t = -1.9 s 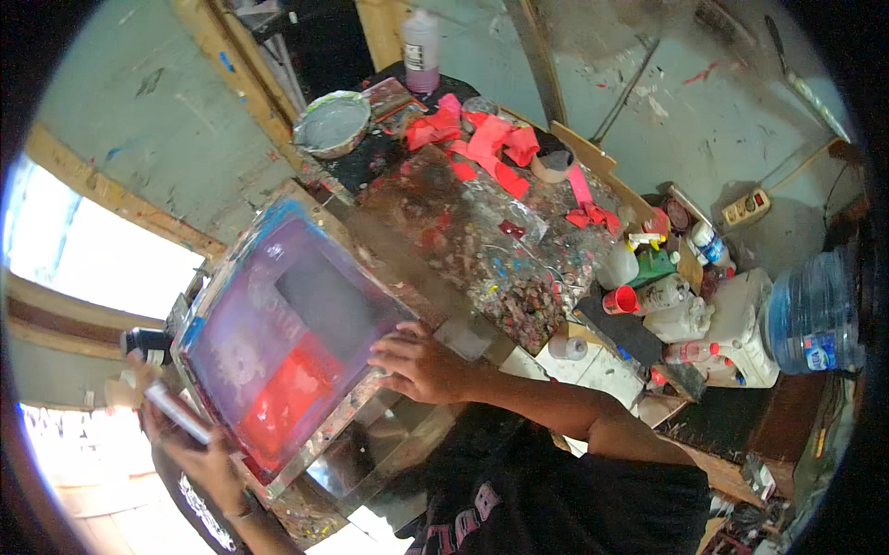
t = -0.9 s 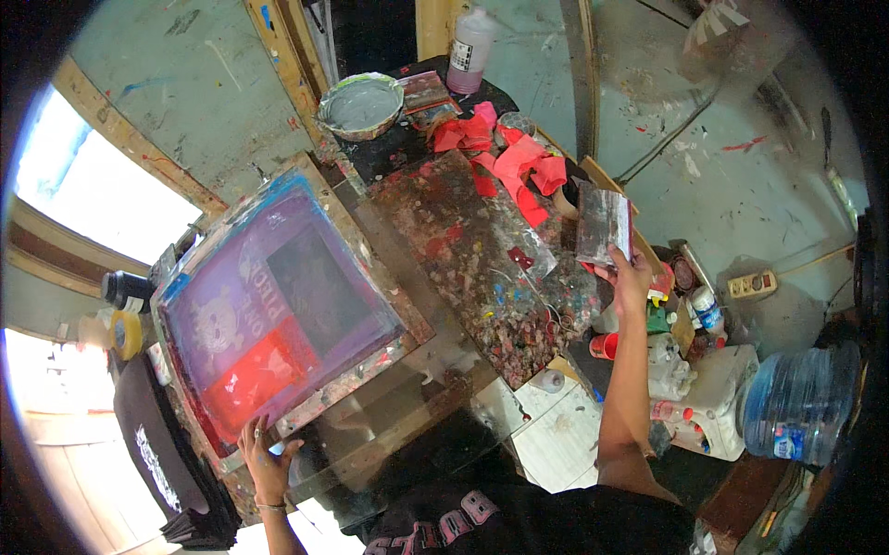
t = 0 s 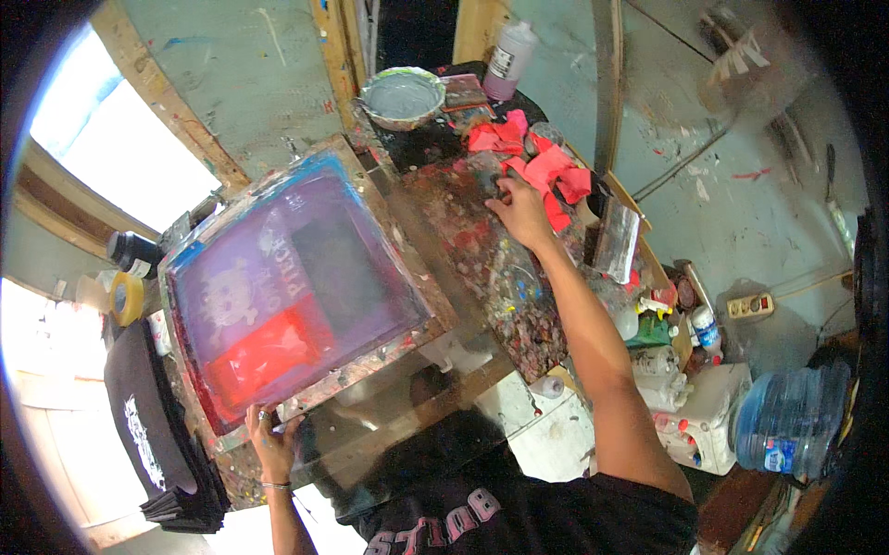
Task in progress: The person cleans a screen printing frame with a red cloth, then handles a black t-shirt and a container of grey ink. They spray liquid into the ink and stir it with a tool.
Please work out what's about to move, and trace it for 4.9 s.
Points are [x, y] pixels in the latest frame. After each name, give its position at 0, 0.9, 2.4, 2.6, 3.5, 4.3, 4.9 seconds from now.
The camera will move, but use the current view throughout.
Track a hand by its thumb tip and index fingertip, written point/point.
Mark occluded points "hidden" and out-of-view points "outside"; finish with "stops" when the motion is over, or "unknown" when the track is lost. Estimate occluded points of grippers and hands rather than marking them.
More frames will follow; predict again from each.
wooden screen printing frame with purple mesh: [296, 294] [289, 289] [279, 303] [274, 314] [269, 307] [282, 301] [272, 305]
left hand: [302, 418]/[276, 409] [299, 424]/[272, 412] [297, 422]/[272, 406] [299, 421]/[271, 403] [282, 424]/[251, 404] [301, 421]/[273, 404] [305, 419]/[283, 401]
right hand: [491, 202]/[500, 187] [500, 179]/[501, 176] [547, 257]/[552, 253] [553, 249]/[555, 252] [486, 278]/[482, 237] [494, 254]/[493, 212] unknown

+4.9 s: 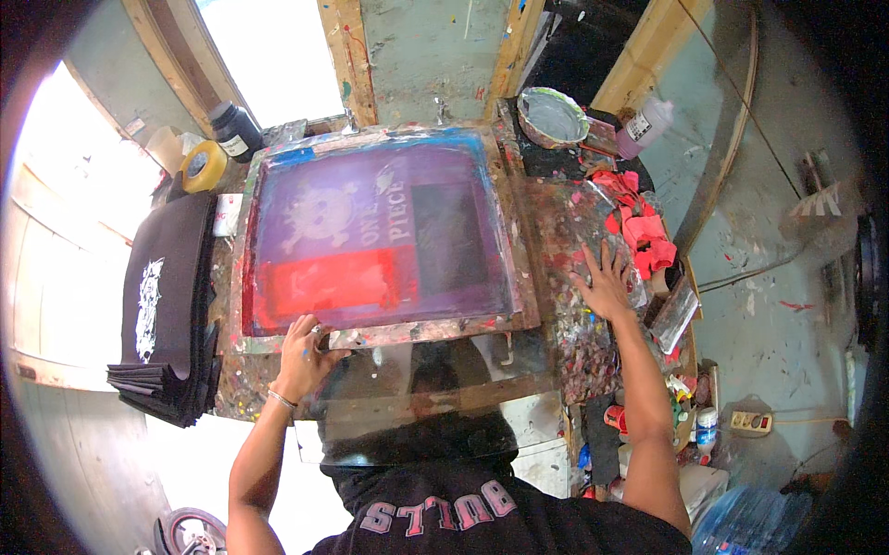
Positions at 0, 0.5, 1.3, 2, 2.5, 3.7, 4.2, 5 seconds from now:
left hand: [347, 357]/[332, 331] [334, 347]/[312, 322] [346, 354]/[329, 330] [338, 357]/[323, 328] [343, 356]/[332, 330] [341, 357]/[328, 332] [400, 293]/[390, 267] [556, 262]/[566, 241]

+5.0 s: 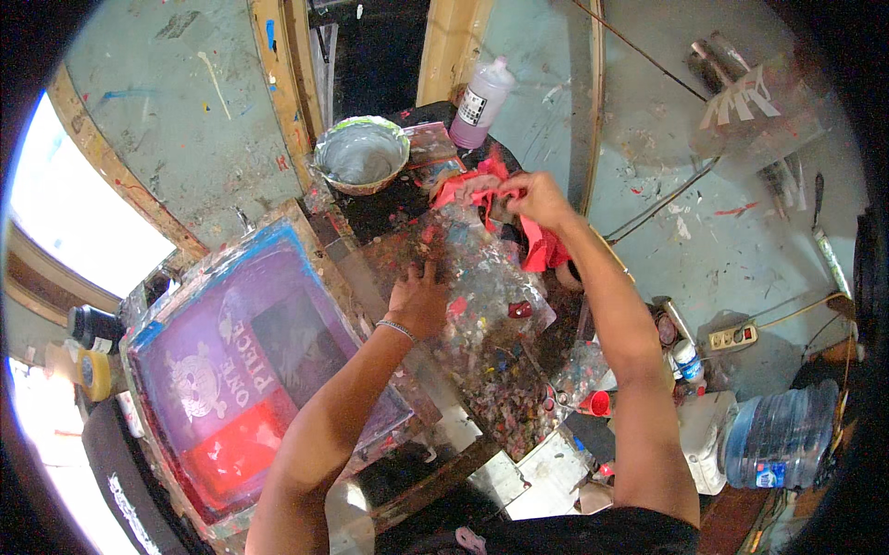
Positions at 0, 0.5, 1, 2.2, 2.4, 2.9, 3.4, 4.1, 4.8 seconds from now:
long red cloth strip: [528, 222] [515, 206] [562, 90] [516, 190] stops
small black cloth: hidden [542, 237] [542, 237] [526, 229] [540, 211] [496, 155] [502, 173] stops
beige tape roll: [569, 275] [569, 275] [569, 275] [569, 275] [569, 275] [569, 275] [550, 277] [503, 148] [481, 159]
right hand: [510, 211]/[502, 194] [511, 160]/[504, 153] [615, 52]/[620, 57] [539, 246]/[537, 224] [549, 214]/[544, 198] [509, 167]/[507, 153] [571, 291]/[541, 243] [526, 158]/[522, 138] [448, 214]/[461, 187]

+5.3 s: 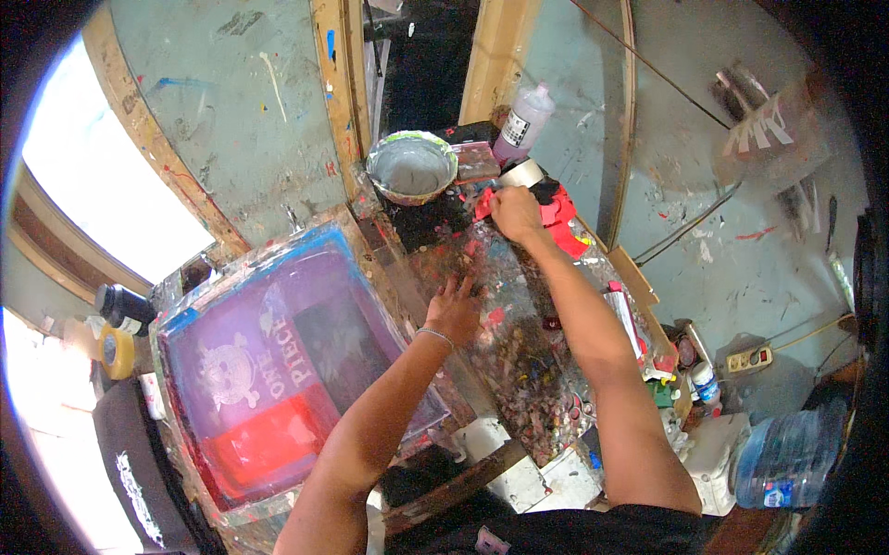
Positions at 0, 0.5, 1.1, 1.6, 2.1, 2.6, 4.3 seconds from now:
small red cloth scrap: [485, 204] [488, 188] stops
left hand: [482, 332]/[482, 296] [483, 334]/[481, 294] [474, 328]/[480, 291] [487, 323]/[482, 281] [481, 334]/[479, 256] stops
right hand: [495, 201]/[499, 203] [509, 163]/[507, 161] [524, 224]/[530, 211] [510, 239]/[513, 223] [503, 244]/[498, 241] [498, 236]/[491, 233] [494, 237]/[495, 224]

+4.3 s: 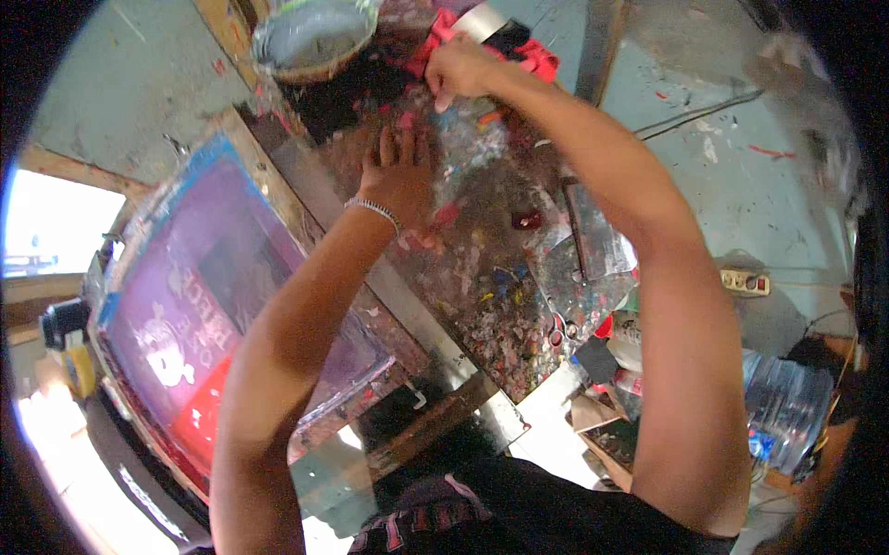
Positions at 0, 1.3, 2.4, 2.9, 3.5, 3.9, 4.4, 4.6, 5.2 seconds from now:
wooden screen printing frame with purple mesh: [222, 298] [222, 298] [222, 298] [222, 298] [232, 300] [179, 301] [102, 259] [90, 259] [207, 320]
left hand: [426, 215]/[422, 131] [544, 277]/[509, 222] [551, 287]/[521, 235] unknown
right hand: [442, 103]/[442, 87] [538, 215]/[537, 212] [523, 206]/[519, 201] [523, 207]/[523, 192] [469, 267]/[464, 249] [279, 422]/[215, 423] [92, 413]/[50, 396] unknown

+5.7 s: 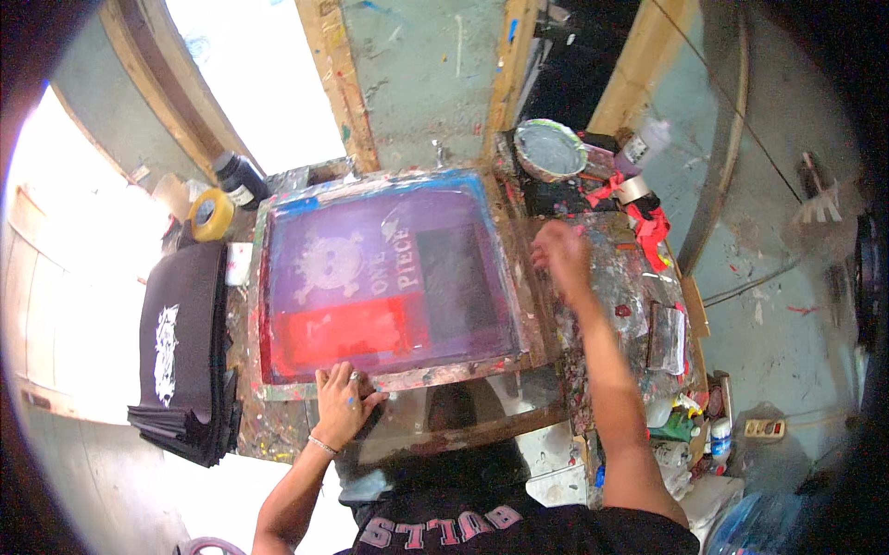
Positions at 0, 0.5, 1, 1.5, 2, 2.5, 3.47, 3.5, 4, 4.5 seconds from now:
wooden screen printing frame with purple mesh: [386, 282] [377, 290] [376, 286] [295, 211] [340, 126] [346, 122] [349, 131] [336, 137] [371, 283] [362, 289]
left hand: [384, 396]/[362, 384] [390, 400]/[370, 385] [375, 393]/[361, 371] [227, 323]/[205, 313] [157, 412]/[143, 421] [163, 416]/[168, 413] [152, 424]/[161, 422] [152, 425]/[163, 421] [150, 435]/[171, 424] [296, 522]/[313, 515]
right hand: [539, 241]/[538, 237] [575, 180]/[572, 177] [566, 196]/[565, 192] [429, 219]/[416, 169] [408, 48]/[409, 12] [361, 54]/[374, 17] [408, 51]/[419, 15] [411, 79]/[418, 41] [437, 382]/[427, 361] [411, 370]/[393, 351]

